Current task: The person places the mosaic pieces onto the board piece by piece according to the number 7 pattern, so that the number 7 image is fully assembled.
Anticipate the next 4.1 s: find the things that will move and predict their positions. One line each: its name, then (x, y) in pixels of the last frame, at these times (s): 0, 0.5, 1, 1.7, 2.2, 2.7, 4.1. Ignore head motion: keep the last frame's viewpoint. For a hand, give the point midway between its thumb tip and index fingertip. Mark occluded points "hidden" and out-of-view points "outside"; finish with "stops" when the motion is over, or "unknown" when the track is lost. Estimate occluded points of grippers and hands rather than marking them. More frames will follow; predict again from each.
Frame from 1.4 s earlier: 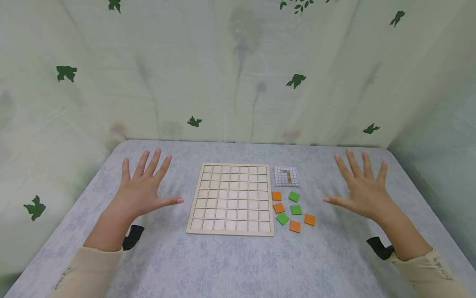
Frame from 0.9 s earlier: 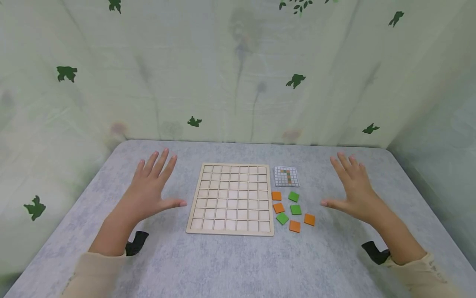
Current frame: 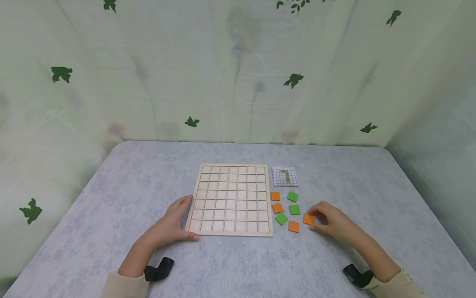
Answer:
orange square tile: (309, 219) (289, 194) (237, 171) (223, 176) stops
green square tile: (292, 196) (292, 196) (292, 196) (292, 196) (292, 196) (292, 196) (271, 173)
right hand: (301, 220) (281, 195) (230, 171) (216, 177) (219, 170) (257, 169) (264, 173)

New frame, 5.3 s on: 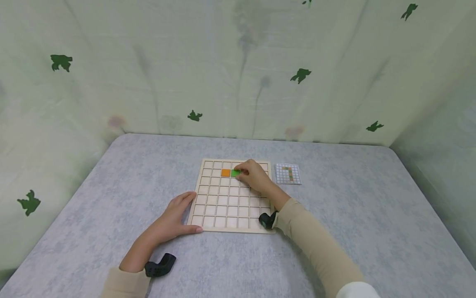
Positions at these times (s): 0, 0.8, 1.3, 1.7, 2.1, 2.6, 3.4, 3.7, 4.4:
orange square tile: (279, 193) (279, 193) (278, 193) (279, 193) (272, 181) (246, 162) (245, 173) stops
right hand: (228, 173) (261, 168) (270, 193) (271, 192) (265, 181) (240, 163) (237, 171) (247, 162) (285, 191)

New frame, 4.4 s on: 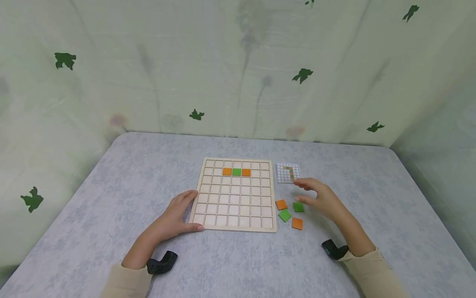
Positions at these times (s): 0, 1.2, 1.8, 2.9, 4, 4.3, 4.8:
green square tile: (298, 207) (265, 175) (246, 180) stops
orange square tile: (281, 204) (281, 204) (281, 204) (281, 204) (268, 193) (251, 191) (246, 190)
right hand: (286, 190) (257, 175) (238, 179) (270, 191) (261, 193) (245, 191) (238, 190)

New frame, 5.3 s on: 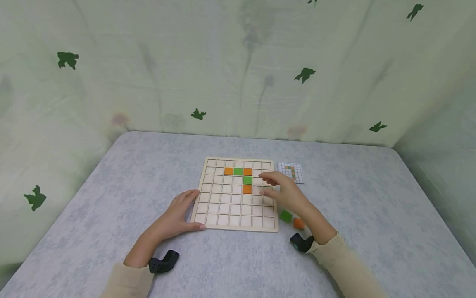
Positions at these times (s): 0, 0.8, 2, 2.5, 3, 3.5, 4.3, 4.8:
green square tile: (286, 216) (286, 216) (249, 198) stops
orange square tile: (299, 223) (299, 223) (299, 223) (299, 223) (299, 223) (299, 222) (277, 208) (249, 208)
right hand: (253, 184) (277, 216) (242, 197) (241, 198) (269, 202) (287, 221) (266, 208) (240, 208)

